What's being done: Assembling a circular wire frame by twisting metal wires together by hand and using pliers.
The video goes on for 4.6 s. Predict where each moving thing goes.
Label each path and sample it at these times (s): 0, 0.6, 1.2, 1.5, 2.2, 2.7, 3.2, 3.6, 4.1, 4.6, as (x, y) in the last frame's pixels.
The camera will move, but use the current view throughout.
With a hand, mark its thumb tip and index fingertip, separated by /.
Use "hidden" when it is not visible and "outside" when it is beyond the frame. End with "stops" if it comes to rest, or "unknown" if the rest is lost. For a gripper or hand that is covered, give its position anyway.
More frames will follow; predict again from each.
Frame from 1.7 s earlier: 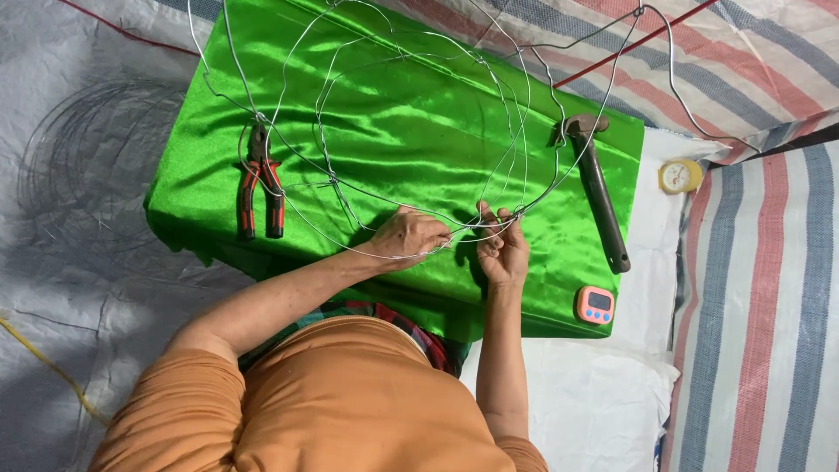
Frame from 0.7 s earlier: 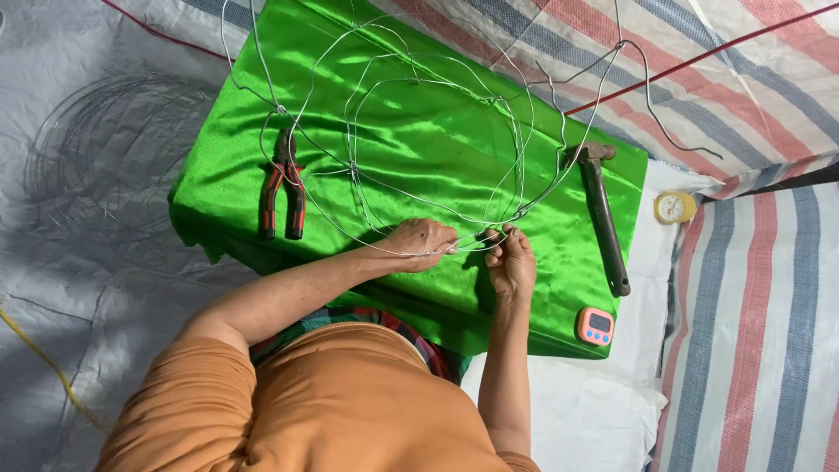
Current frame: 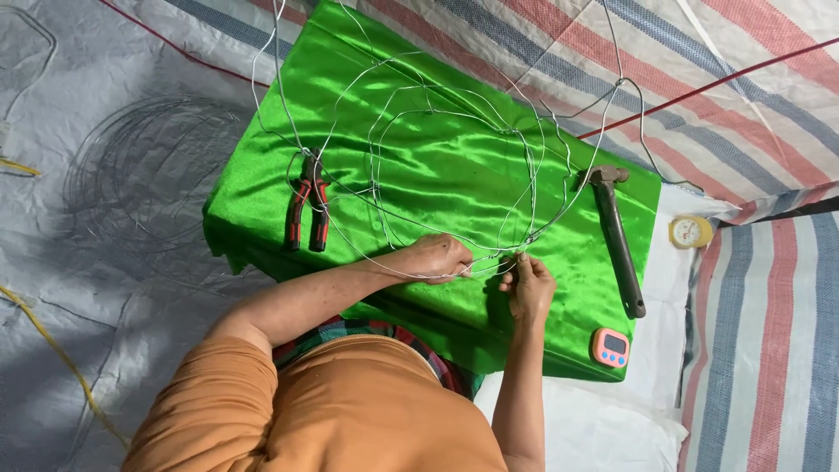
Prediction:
circular metal wire frame: (443, 157) (454, 158) (461, 139) (463, 142) (443, 158) (447, 161) (481, 144) (487, 136) (506, 146) (506, 150)
left hand: (464, 270)/(459, 276) (470, 276)/(467, 277) (476, 275)/(476, 276) (473, 271)/(465, 264) (416, 280)/(420, 263) (317, 201)/(313, 170) (364, 135)/(363, 124) (371, 143)/(368, 131) (393, 159)/(393, 136) (389, 174)/(388, 159)
right hand: (523, 253)/(519, 257) (539, 257)/(553, 254) (397, 229)/(400, 221) (379, 175)/(398, 160) (377, 189)/(375, 154) (384, 196)/(382, 159) (389, 165)/(388, 153) (374, 140)/(375, 133) (380, 124)/(376, 131) (383, 110)/(381, 117)

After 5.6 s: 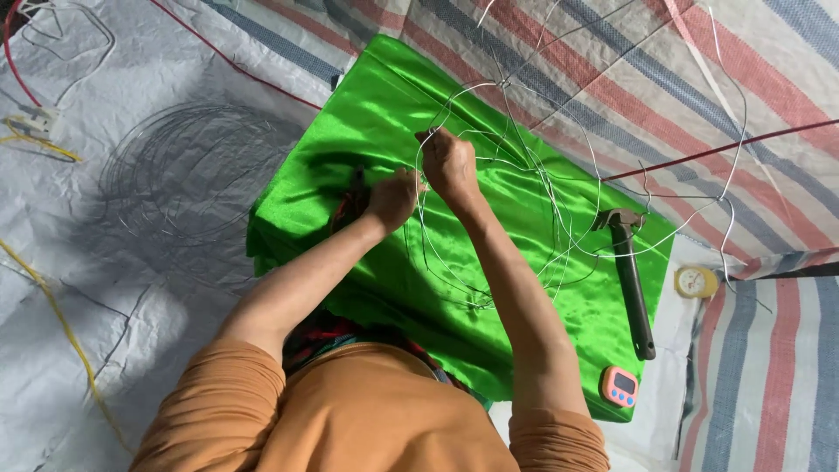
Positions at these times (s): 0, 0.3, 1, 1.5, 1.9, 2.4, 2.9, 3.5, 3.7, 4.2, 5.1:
left hand: (421, 188)/(413, 183) (423, 185)/(408, 181) (418, 179)/(415, 169) (414, 181)/(414, 175) (424, 179)/(415, 159) (419, 157)/(427, 150) (419, 151)/(431, 139) (426, 150)/(435, 142) (425, 150)/(435, 140) (419, 142)/(429, 133) (424, 137)/(432, 131)
right hand: (423, 132)/(419, 141) (425, 137)/(426, 144) (421, 133)/(420, 141) (423, 128)/(423, 140) (422, 127)/(423, 135) (421, 141)/(421, 144) (472, 281)/(470, 276) (700, 248)/(728, 225) (726, 234)/(717, 214) (765, 214)/(765, 206) (746, 189)/(733, 184)

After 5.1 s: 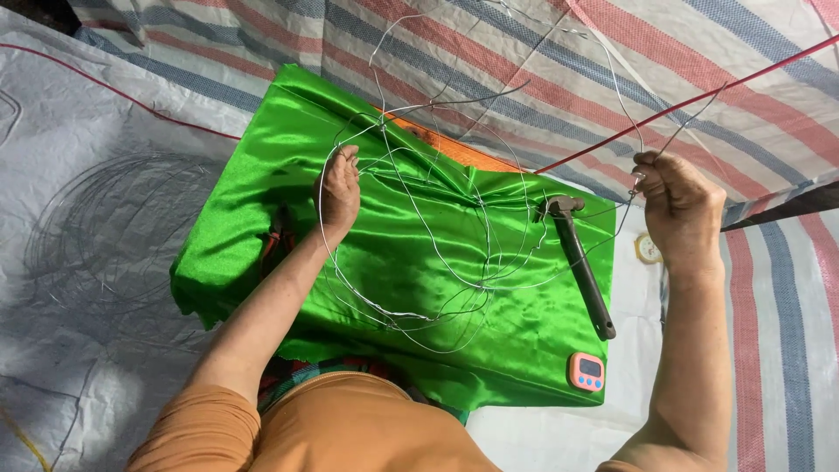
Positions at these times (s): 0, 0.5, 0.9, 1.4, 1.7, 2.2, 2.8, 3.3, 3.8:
circular metal wire frame: (452, 190) (447, 180) (449, 181) (455, 184) (452, 191) (442, 199) (435, 197) (426, 196) (424, 198)
left hand: (348, 159)/(356, 152) (350, 160)/(357, 152) (353, 161)/(360, 151) (353, 160)/(362, 152) (352, 163)/(360, 152) (346, 168)/(353, 155) (351, 169)/(346, 152) (348, 174)/(341, 149) (345, 179)/(337, 150)
right hand: (650, 165)/(638, 162) (676, 196)/(647, 188) (645, 159)/(647, 184) (677, 187)/(700, 158) (566, 275)/(566, 266) (550, 289)/(555, 279) (518, 279)/(523, 274) (516, 275)/(519, 270) (578, 288)/(630, 297)

